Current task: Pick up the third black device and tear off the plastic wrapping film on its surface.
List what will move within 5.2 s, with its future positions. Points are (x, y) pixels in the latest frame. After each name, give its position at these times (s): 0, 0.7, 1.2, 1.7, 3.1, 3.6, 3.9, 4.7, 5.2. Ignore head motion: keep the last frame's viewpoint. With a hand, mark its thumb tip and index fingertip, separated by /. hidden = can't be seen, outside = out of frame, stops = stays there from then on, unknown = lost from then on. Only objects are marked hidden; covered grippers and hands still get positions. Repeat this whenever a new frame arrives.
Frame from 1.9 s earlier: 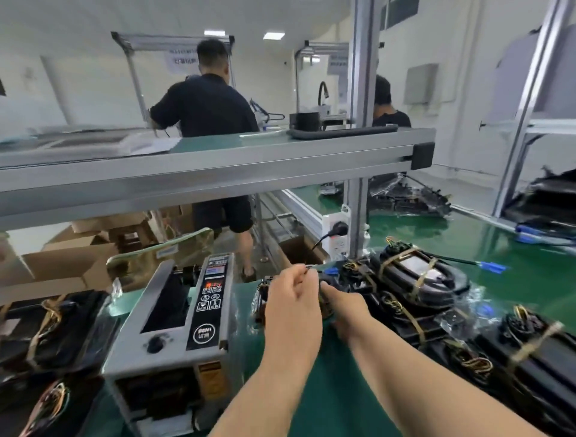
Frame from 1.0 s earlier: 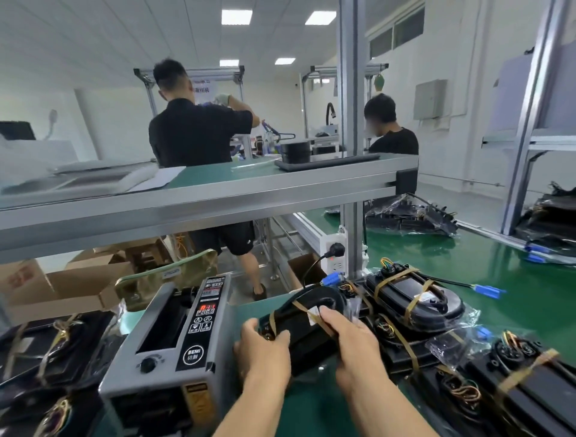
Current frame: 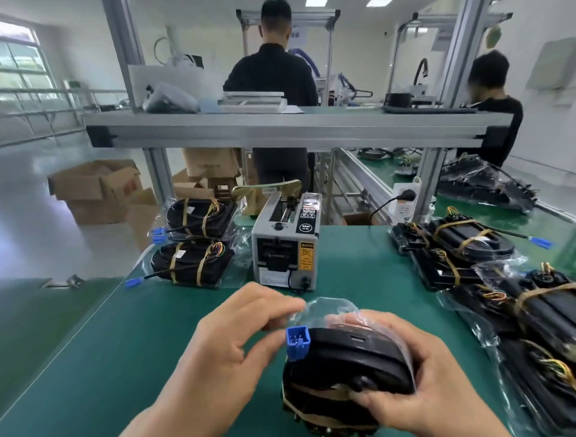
black device in plastic film with tan bands and blue connector: (344, 374) (336, 381) (325, 369) (358, 336) (359, 339) (350, 342) (350, 341) (348, 339) (344, 338)
grey automatic tape dispenser: (288, 241) (288, 241) (288, 241) (287, 241) (300, 239) stops
left hand: (287, 332)/(307, 306) (285, 306)/(290, 314) (289, 289)/(284, 300) (260, 274)/(261, 269) (284, 242)/(282, 249) (348, 291)/(350, 306) (342, 291)/(343, 307) (347, 292)/(348, 302) (340, 296)/(324, 285)
right hand: (353, 391)/(338, 316) (334, 391)/(319, 316) (314, 382)/(302, 314) (356, 357)/(353, 297) (347, 348)/(357, 293) (386, 300)/(349, 287) (391, 297)/(343, 291) (336, 352)/(342, 292) (331, 357)/(339, 297)

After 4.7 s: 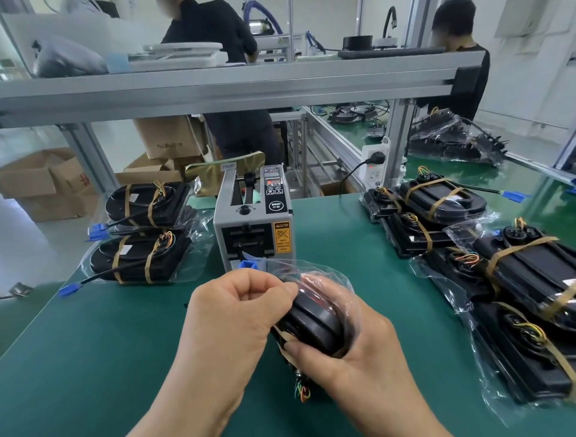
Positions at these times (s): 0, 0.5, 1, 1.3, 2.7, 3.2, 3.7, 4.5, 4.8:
black device in plastic film with tan bands and blue connector: (311, 329) (305, 328) (305, 329) (308, 327) hidden hidden hidden (300, 355) (304, 356)
left hand: (297, 283)/(295, 297) (290, 288)/(269, 278) (291, 279)/(272, 271) (300, 337)/(264, 279) unknown

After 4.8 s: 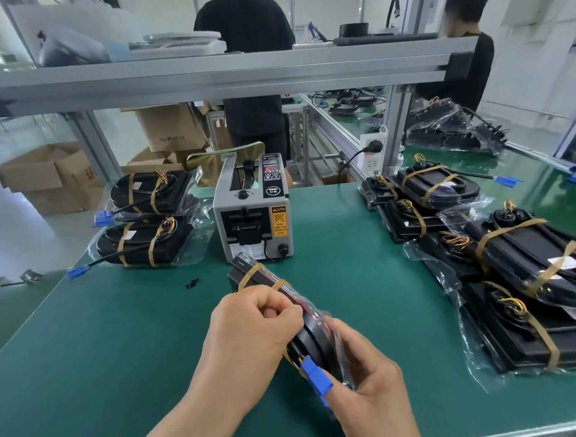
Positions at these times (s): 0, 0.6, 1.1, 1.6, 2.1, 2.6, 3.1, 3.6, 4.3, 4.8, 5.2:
black device in plastic film with tan bands and blue connector: (295, 324) (292, 324) (277, 312) (284, 301) (290, 303) (281, 314) (277, 316) (279, 314) (282, 316) (284, 317) (297, 291)
left hand: (300, 306)/(297, 312) (282, 288)/(278, 298) (299, 311)/(285, 300) (247, 227)/(248, 231) (247, 225)/(241, 224) (243, 258)/(241, 276) (246, 258)/(245, 270) (248, 260)/(246, 265) (252, 261)/(240, 265) (249, 251)/(247, 262) (234, 230)/(240, 234)
right hand: (297, 380)/(308, 323) (299, 391)/(303, 329) (286, 326)/(284, 286) (305, 309)/(303, 279) (307, 315)/(303, 281) (295, 324)/(293, 293) (291, 327)/(288, 289) (291, 326)/(288, 285) unknown

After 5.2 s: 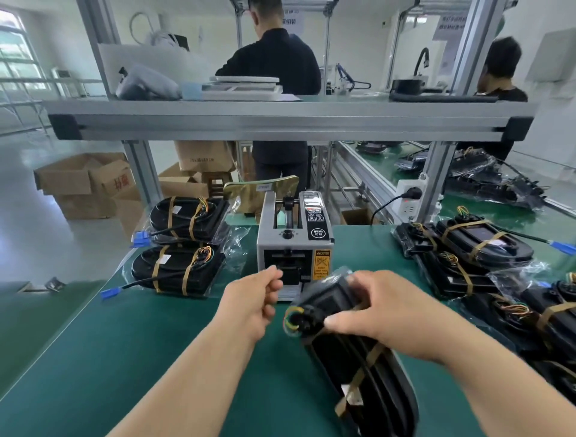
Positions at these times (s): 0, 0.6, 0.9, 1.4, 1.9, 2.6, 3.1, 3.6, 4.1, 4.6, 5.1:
black device in plastic film with tan bands and blue connector: (356, 356) (383, 349) (384, 356) (371, 374) (373, 376) (371, 376) (370, 378) (386, 380) (414, 400) (360, 351) (329, 357)
left hand: (276, 270)/(282, 275) (288, 264)/(280, 265) (308, 271)/(298, 290) (361, 339)/(352, 345) (355, 328)/(348, 339) (355, 329)/(347, 341) (359, 339)/(324, 318) (381, 366)/(334, 315) (433, 376)/(373, 314) (415, 404)/(409, 332) (382, 413)/(372, 360)
right hand: (323, 324)/(337, 312) (371, 401)/(392, 330) (364, 414)/(391, 346) (350, 428)/(371, 354) (356, 433)/(374, 354) (355, 431)/(373, 353) outside/(372, 355) outside/(390, 364) outside/(433, 353) (379, 423)/(380, 318) (396, 376)/(397, 377)

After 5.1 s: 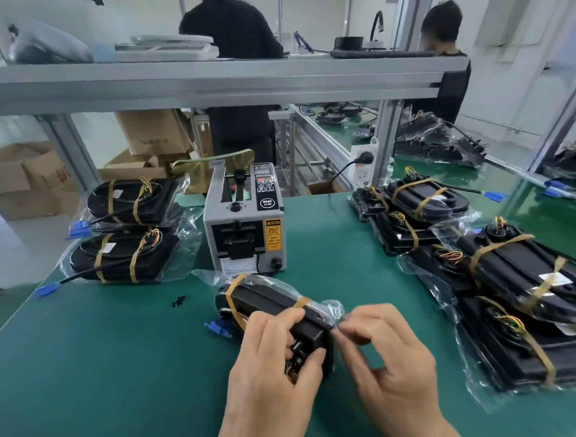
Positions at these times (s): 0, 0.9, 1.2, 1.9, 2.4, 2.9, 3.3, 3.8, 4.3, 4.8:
black device in plastic film with tan bands and blue connector: (275, 320) (282, 329) (283, 328) (291, 339) (287, 342) (289, 341) (291, 341) (291, 342) (292, 342) (292, 334)
left hand: (327, 363)/(314, 316) (234, 245)/(232, 247) (238, 238)/(237, 243) (273, 278)/(260, 298) (313, 332)/(311, 352) (312, 338)/(308, 353) (312, 341)/(309, 353) (318, 335)/(299, 324) (309, 340)/(301, 319) (306, 321)/(313, 312)
right hand: (338, 327)/(340, 329) (323, 347)/(320, 309) (322, 355)/(321, 318) (316, 365)/(318, 335) (315, 370)/(312, 344) (315, 372)/(313, 345) (314, 372)/(313, 343) (317, 371)/(314, 337) (321, 368)/(316, 340) (317, 330)/(312, 328)

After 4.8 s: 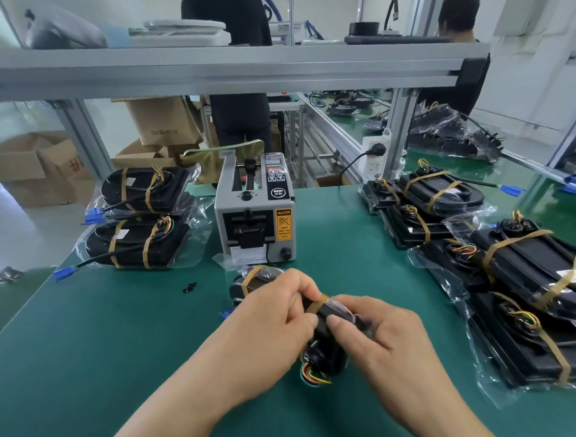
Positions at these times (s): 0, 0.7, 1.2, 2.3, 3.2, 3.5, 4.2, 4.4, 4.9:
black device in plastic film with tan bands and blue connector: (301, 320) (282, 318) (279, 319) (301, 312) (309, 319) (300, 333) (294, 339) stops
left hand: (316, 308)/(323, 299) (253, 277)/(259, 275) (252, 264)/(253, 273) (245, 233)/(250, 237) (264, 286)/(262, 297) (259, 289)/(262, 302) (261, 292)/(261, 306) (262, 295)/(261, 306) (262, 292)/(244, 285)
right hand: (326, 317)/(321, 315) (326, 325)/(312, 307) (320, 327)/(304, 314) (352, 327)/(337, 303) (335, 341)/(329, 297) (270, 289)/(285, 287) (269, 290)/(284, 295) stops

